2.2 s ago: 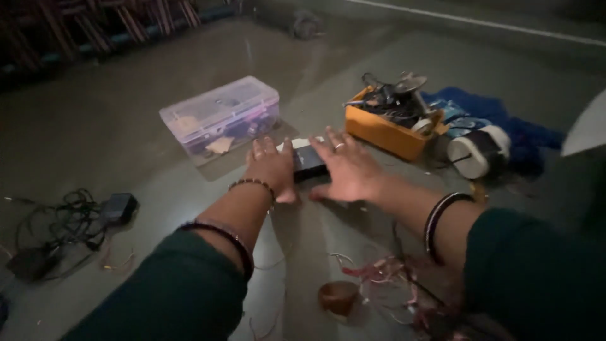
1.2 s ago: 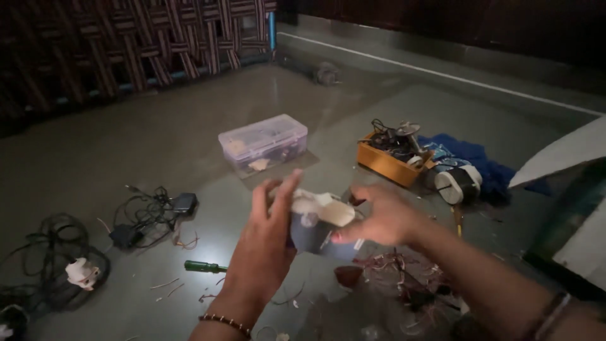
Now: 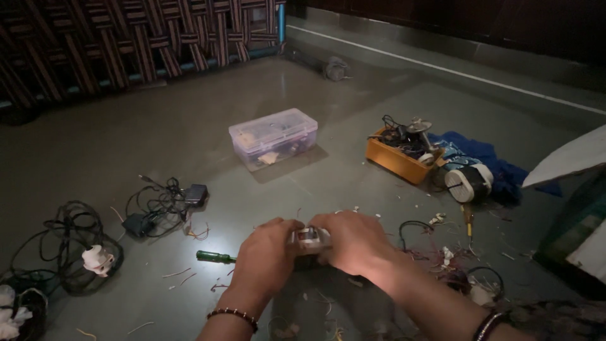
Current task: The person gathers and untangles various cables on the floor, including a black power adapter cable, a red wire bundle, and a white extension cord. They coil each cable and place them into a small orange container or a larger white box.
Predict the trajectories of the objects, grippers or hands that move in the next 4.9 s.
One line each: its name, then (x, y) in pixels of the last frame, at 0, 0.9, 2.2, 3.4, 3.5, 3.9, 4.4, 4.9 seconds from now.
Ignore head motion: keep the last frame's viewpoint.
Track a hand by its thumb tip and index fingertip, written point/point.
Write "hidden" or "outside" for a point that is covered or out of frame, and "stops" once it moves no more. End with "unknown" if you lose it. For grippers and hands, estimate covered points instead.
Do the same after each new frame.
white and black circuit breaker: (309, 246) (265, 184) stops
orange plastic container: (402, 157) (402, 157) (406, 146) (358, 245) (358, 245) (355, 241) (337, 203) (323, 221)
black cable bundle: (402, 138) (402, 138) (404, 131) (352, 230) (352, 230) (353, 231) (334, 200) (315, 250)
metal pipe with round flange: (419, 128) (419, 128) (423, 122) (361, 203) (361, 203) (361, 202) (368, 211) (350, 273)
left hand: (294, 240)/(298, 229) (241, 192)/(241, 177) (397, 172)/(398, 141) (367, 306)/(347, 248) (366, 271)/(342, 247) (346, 218)/(330, 216) (291, 165)/(299, 172) (278, 191)/(269, 187)
right hand: (323, 259)/(311, 229) (292, 191)/(284, 169) (399, 180)/(409, 148) (389, 243)/(383, 240) (379, 222)/(384, 213) (365, 175)/(379, 195) (366, 150)/(362, 183) (348, 223)/(360, 206)

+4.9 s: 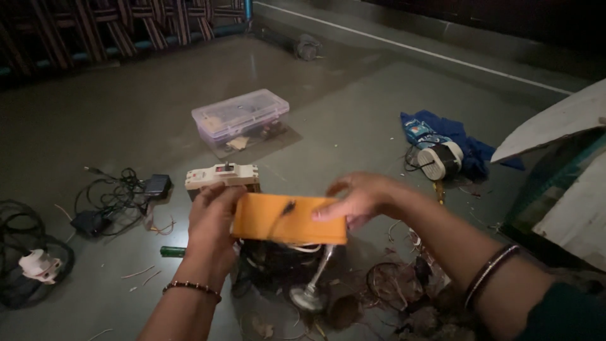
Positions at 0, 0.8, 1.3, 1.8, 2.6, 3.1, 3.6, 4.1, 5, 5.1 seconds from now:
orange plastic container: (289, 219) (294, 226) (297, 165) (345, 150) (363, 178) stops
coiled white cable bundle: (301, 248) (317, 270) (317, 270) (317, 270) (317, 270) (324, 289) (316, 278) (314, 246) (291, 206) (292, 186)
black cable bundle: (275, 258) (288, 278) stops
metal pipe with round flange: (315, 279) (366, 324) stops
left hand: (239, 187)/(230, 183) (244, 182)/(252, 184) (232, 163)/(242, 147) (307, 190)/(284, 159) (301, 276)/(295, 222) (260, 300)/(284, 272) (261, 270)/(283, 254) (271, 222)/(275, 194) (296, 191)/(292, 181) (304, 217)/(283, 180)
right hand: (316, 219)/(330, 199) (318, 255)/(297, 182) (332, 141)/(314, 169) (364, 137)/(369, 138) (331, 264)/(306, 231) (352, 284)/(319, 262) (331, 287)/(310, 252) (322, 254)/(320, 221) (291, 204)/(290, 189) (304, 174)/(297, 171)

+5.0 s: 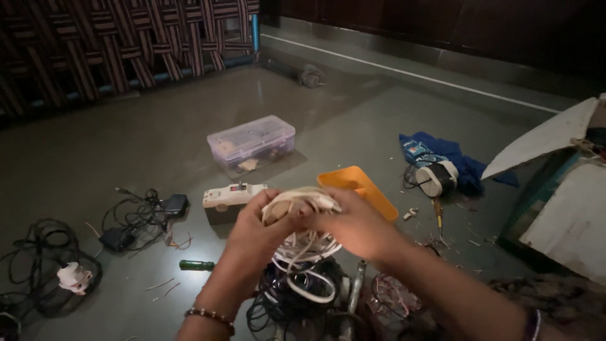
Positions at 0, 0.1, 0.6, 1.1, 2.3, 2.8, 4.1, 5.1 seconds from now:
coiled white cable bundle: (301, 220) (302, 208) (292, 206) (304, 192) (293, 179) (321, 167) (297, 193) (318, 194)
left hand: (303, 210)/(300, 201) (311, 233)/(291, 200) (260, 228)/(262, 221) (243, 205)/(259, 223) (316, 235)/(284, 199) (286, 222)/(296, 244) (292, 215)/(298, 220) (242, 214)/(239, 230)
right hand: (299, 222)/(297, 208) (310, 194)/(304, 192) (288, 185)/(285, 191) (296, 178)/(299, 181) (315, 154)/(311, 169) (323, 149)/(323, 154) (280, 213)/(297, 199) (320, 190)/(322, 196)

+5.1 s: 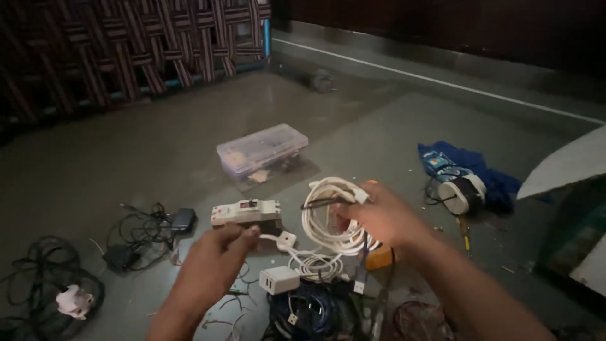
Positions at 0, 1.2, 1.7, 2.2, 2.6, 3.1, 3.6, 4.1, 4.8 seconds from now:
coiled white cable bundle: (338, 216) (305, 253) (320, 209) (365, 178) (339, 210) (299, 237) (313, 224) (327, 200) (301, 228)
left hand: (253, 232)/(250, 249) (287, 251)/(294, 263) (316, 248)/(272, 220) (355, 303)/(359, 281) (245, 218)/(257, 231) (278, 223)/(283, 220) (281, 215)/(251, 202) (296, 261)/(277, 214) (291, 234)/(299, 241)
right hand: (336, 208)/(339, 215) (301, 270)/(293, 249) (338, 192)/(346, 205) (383, 164)/(390, 180) (342, 195)/(336, 198) (305, 217)/(292, 227) (308, 197)/(305, 210) (335, 167)/(335, 177) (281, 216)/(287, 222)

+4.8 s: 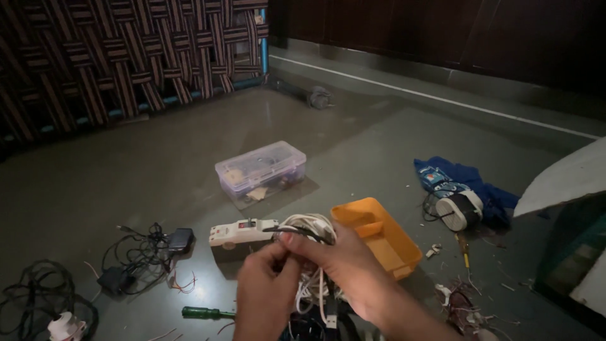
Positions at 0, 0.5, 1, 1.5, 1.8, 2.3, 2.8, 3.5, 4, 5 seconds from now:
coiled white cable bundle: (309, 244) (321, 220) (247, 237) (253, 234) (251, 230) (272, 221) (284, 234) (271, 232) (284, 239) (325, 251)
left hand: (299, 251)/(306, 258) (292, 233)/(302, 242) (243, 243)/(252, 241) (264, 238)/(269, 234) (251, 236)/(261, 228) (252, 222)/(264, 215) (276, 238)/(283, 229) (260, 226)/(261, 207) (275, 244)/(284, 237) (322, 244)/(318, 242)
right hand: (290, 234)/(295, 238) (315, 230)/(321, 219) (265, 314)/(248, 282) (277, 313)/(260, 266) (266, 283)/(266, 269) (286, 231)/(284, 226) (295, 234)/(294, 207) (291, 236)/(274, 259) (291, 241)/(303, 204) (342, 253)/(332, 233)

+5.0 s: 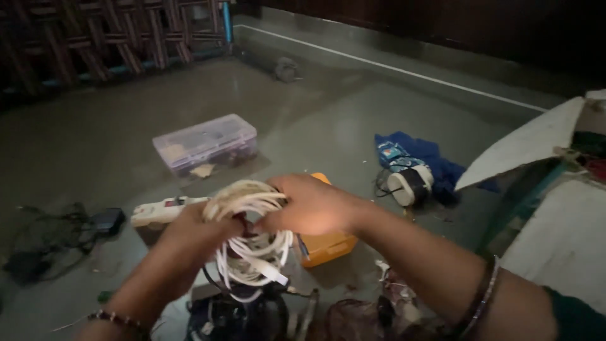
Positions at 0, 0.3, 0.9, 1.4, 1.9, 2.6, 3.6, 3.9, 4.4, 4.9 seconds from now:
coiled white cable bundle: (250, 230) (292, 183) (293, 230) (307, 220) (308, 221) (304, 225) (301, 224) (298, 219) stops
left hand: (247, 223)/(249, 222) (288, 177)/(291, 177) (290, 231)/(289, 234) (305, 224)/(281, 197) (300, 209)/(283, 192) (299, 231)/(296, 232) (285, 237)/(289, 233) (293, 225)/(292, 225) (288, 229)/(283, 228) (291, 233)/(280, 211)
right hand: (261, 232)/(259, 212) (307, 188)/(304, 193) (305, 236)/(314, 242) (317, 217)/(332, 215) (324, 209)/(322, 203) (319, 215)/(319, 216) (316, 197)/(319, 196) (307, 205)/(306, 206) (310, 215)/(304, 209) (302, 219)/(304, 204)

